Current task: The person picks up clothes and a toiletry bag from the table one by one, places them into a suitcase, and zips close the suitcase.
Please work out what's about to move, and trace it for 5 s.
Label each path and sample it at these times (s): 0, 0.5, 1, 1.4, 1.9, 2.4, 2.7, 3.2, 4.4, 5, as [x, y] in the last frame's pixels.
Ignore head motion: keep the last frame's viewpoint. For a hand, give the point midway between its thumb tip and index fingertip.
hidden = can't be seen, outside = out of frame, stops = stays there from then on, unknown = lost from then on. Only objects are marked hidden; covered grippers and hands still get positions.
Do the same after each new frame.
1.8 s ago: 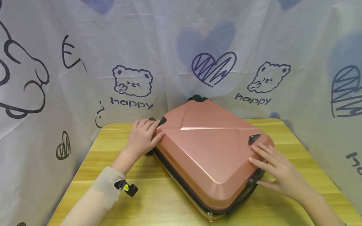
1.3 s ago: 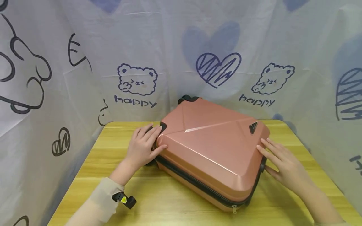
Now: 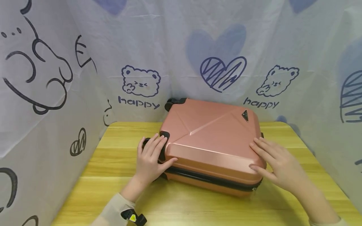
pink hard-shell suitcase: [212, 143] [210, 142] [211, 140] [210, 138] [211, 137] [209, 136] stops
left hand: [171, 147] [174, 148] [179, 146] [183, 144] [185, 144] [182, 142] [182, 142] [182, 142] [184, 145] [186, 152]
right hand: [246, 154] [243, 156] [244, 153] [245, 148] [247, 147] [257, 147] [259, 152] [255, 162] [253, 166] [254, 166]

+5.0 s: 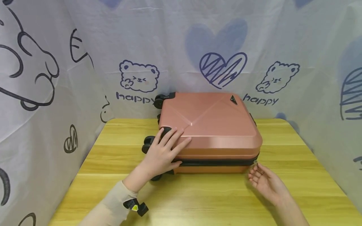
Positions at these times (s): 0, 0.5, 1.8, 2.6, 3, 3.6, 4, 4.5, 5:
left hand: [185, 149] [186, 150] [185, 149] [186, 149] [186, 150] [175, 141] [163, 143] [164, 146] [165, 147]

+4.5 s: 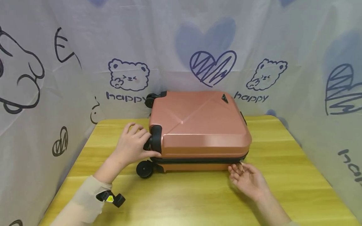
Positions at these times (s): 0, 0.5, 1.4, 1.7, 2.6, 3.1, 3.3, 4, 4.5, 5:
right hand: [238, 162] [238, 161] [218, 165] [212, 166] [207, 165] [201, 166] [201, 165] [197, 164] [190, 165] [186, 165]

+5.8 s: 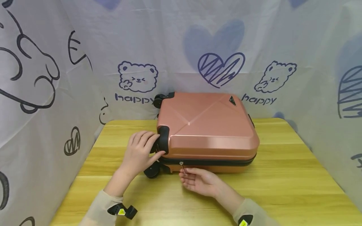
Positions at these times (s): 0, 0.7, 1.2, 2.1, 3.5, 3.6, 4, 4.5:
left hand: [162, 142] [168, 160] [176, 169] [182, 173] [177, 165] [175, 165] [169, 165] [158, 163]
right hand: [184, 167] [201, 160] [228, 143] [231, 135] [231, 139] stops

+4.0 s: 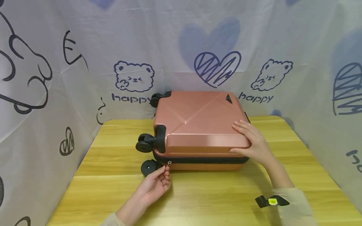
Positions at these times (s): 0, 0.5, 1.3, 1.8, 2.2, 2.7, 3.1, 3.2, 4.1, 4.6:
left hand: [166, 164] [155, 162] [152, 160] [152, 160] [152, 161] [152, 160] [150, 160] [149, 159] [147, 154] [147, 153]
right hand: [228, 138] [228, 138] [215, 139] [185, 138] [166, 139] [157, 141] stops

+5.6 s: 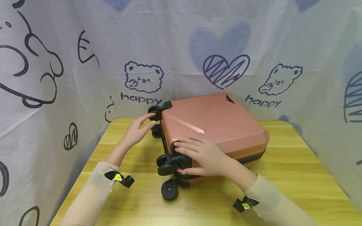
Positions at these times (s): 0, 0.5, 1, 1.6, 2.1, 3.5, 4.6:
pink hard-shell suitcase: [210, 136] [212, 138] [209, 139] [203, 143] [204, 139] [208, 135] [207, 135]
left hand: [156, 118] [169, 113] [172, 122] [170, 137] [179, 141] [188, 136] [187, 137]
right hand: [178, 158] [190, 167] [211, 170] [230, 162] [239, 147] unknown

